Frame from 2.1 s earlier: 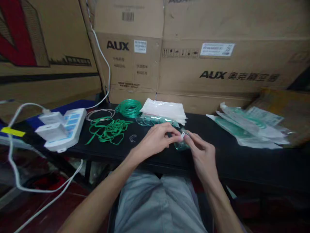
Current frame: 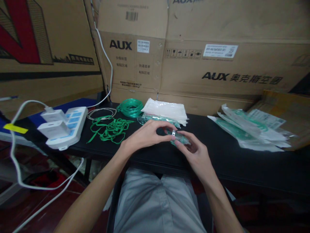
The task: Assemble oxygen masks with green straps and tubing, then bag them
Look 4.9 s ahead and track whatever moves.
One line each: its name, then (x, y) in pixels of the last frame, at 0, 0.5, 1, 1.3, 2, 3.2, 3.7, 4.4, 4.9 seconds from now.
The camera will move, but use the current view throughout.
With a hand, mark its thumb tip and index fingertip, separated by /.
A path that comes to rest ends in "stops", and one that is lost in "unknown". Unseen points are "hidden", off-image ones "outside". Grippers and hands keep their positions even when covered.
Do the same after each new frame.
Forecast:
clear green oxygen mask: (181, 138) (175, 139) (175, 139) (186, 129) (181, 124) hidden hidden hidden hidden
small metal nose clip: (174, 133) (154, 135) (136, 136) hidden hidden hidden hidden hidden hidden
white and clear plastic pouch: (251, 124) (251, 124) (251, 124) (251, 124) (251, 124) (244, 123) (221, 117) (147, 98) (160, 107)
coil of green tubing: hidden hidden hidden hidden hidden hidden hidden (156, 101) (163, 108)
left hand: (176, 139)/(178, 132) (151, 140)/(148, 137) (142, 142)/(145, 130) (163, 126)/(164, 120) (169, 124)/(172, 119) (191, 136)/(193, 133) (200, 145)/(202, 142) (152, 99)/(160, 100) (150, 109)/(152, 106)
right hand: (175, 141)/(176, 133) (173, 143)/(174, 135) (174, 142)/(174, 134) (182, 131)/(186, 125) (179, 127)/(176, 120) (241, 116)/(246, 119) unknown

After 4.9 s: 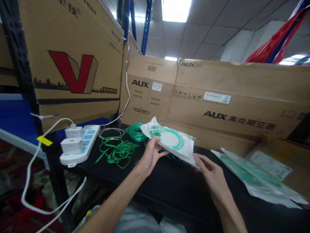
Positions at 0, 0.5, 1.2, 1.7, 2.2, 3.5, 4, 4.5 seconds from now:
white and clear plastic pouch: (170, 140) (176, 148) (174, 135) (175, 139) stops
coil of green tubing: (170, 139) (177, 147) (203, 153) (252, 169) (188, 179) (189, 184) (188, 183) (186, 183)
clear green oxygen mask: (156, 131) (165, 136) (188, 146) (229, 165) (169, 165) (169, 168) stops
green elastic strap: hidden hidden hidden (239, 184) (160, 185) stops
left hand: (160, 139)/(162, 136) (163, 142)/(170, 142) (165, 130)/(167, 133) (167, 132)/(166, 129) (171, 142)/(169, 139) (180, 172)/(180, 170) (179, 175)/(179, 171) (178, 175)/(178, 172)
right hand: (195, 157)/(191, 156) (193, 158)/(192, 165) (221, 157)/(217, 157) (277, 170)/(270, 168) (204, 175)/(200, 175) (179, 172)/(178, 172) (183, 172)/(176, 173) (181, 172)/(176, 176)

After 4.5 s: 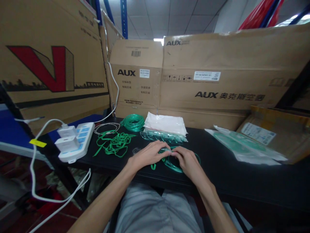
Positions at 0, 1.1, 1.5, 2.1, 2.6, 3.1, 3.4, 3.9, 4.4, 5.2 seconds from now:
coil of green tubing: (180, 160) (180, 159) (179, 161) (190, 156) (188, 162) (168, 132) (142, 116) (134, 121) stops
clear green oxygen mask: (164, 152) (160, 146) (161, 147) (162, 144) (160, 147) (158, 150) (158, 150) (158, 150) (159, 148) (176, 153)
green elastic strap: (154, 166) (154, 166) (154, 166) (154, 166) (154, 166) (154, 166) (154, 166) (154, 166) (154, 166) (166, 168)
left hand: (171, 154)/(172, 152) (167, 146)/(168, 146) (169, 147)/(167, 147) (171, 141)/(170, 139) (180, 147)/(180, 153) (161, 128)/(163, 121) (137, 112)/(139, 111) (130, 112)/(124, 112) (159, 144)/(156, 144) (173, 148)/(170, 157)
right hand: (174, 151)/(170, 155) (180, 149)/(180, 145) (189, 155)/(189, 154) (199, 146)/(195, 142) (188, 144)/(186, 138) (187, 149)/(185, 143) (185, 149)/(183, 144) (184, 151)/(180, 145) (180, 153)/(176, 151) (177, 157)/(176, 148)

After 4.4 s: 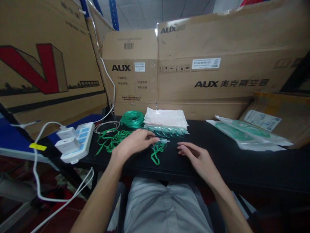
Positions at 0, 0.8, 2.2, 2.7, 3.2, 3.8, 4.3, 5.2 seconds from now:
clear green oxygen mask: (160, 143) (178, 147) (182, 146) (183, 147) (180, 146) (180, 146) (186, 143) (188, 143)
green elastic strap: (155, 156) (168, 162) (167, 165) (161, 158) (164, 164) (161, 161) (158, 147) (158, 150)
left hand: (159, 139)/(157, 139) (173, 142)/(171, 151) (178, 150)/(179, 151) (167, 143)/(168, 145) (175, 144)/(176, 143) (173, 148)/(171, 148) (156, 131)/(156, 133) (166, 146)/(166, 149)
right hand: (181, 146)/(177, 145) (178, 150)/(178, 142) (180, 149)/(179, 141) (181, 148)/(180, 139) (180, 148)/(179, 141) (179, 149)/(178, 140) (184, 144)/(185, 136) (185, 146)/(185, 138)

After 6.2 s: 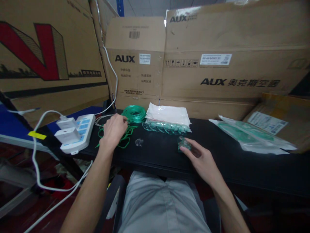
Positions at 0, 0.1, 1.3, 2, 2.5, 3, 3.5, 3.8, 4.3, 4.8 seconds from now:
left hand: (127, 122)/(127, 122) (125, 128)/(127, 128) (180, 140)/(176, 151) (182, 140)/(181, 146) (182, 144)/(184, 147) (183, 145)/(184, 147) (184, 142)/(180, 142) (188, 147)/(184, 149) (185, 147)/(183, 152) (188, 148)/(184, 149)

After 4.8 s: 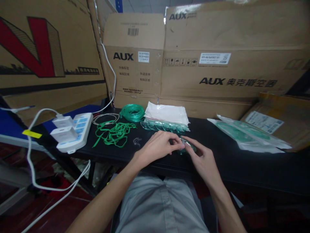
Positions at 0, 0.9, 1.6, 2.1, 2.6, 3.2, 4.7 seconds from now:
clear green oxygen mask: (186, 146) (181, 143) (178, 144) (199, 132) (187, 127) (183, 127) hidden
small metal nose clip: (183, 142) (174, 138) (157, 138) hidden hidden hidden hidden
pouch with green mask kit: (250, 131) (250, 131) (250, 131) (250, 131) (250, 131) (250, 131) (187, 104)
left hand: (186, 147)/(182, 147) (178, 142)/(179, 135) (159, 141)/(156, 139) (154, 141)/(155, 132) (179, 126)/(181, 123) (178, 126)/(181, 123) unknown
right hand: (184, 143)/(181, 138) (179, 146)/(179, 137) (179, 146)/(178, 139) (195, 133)/(195, 126) (190, 129)/(188, 124) (186, 131)/(181, 124) (192, 112)/(188, 110)

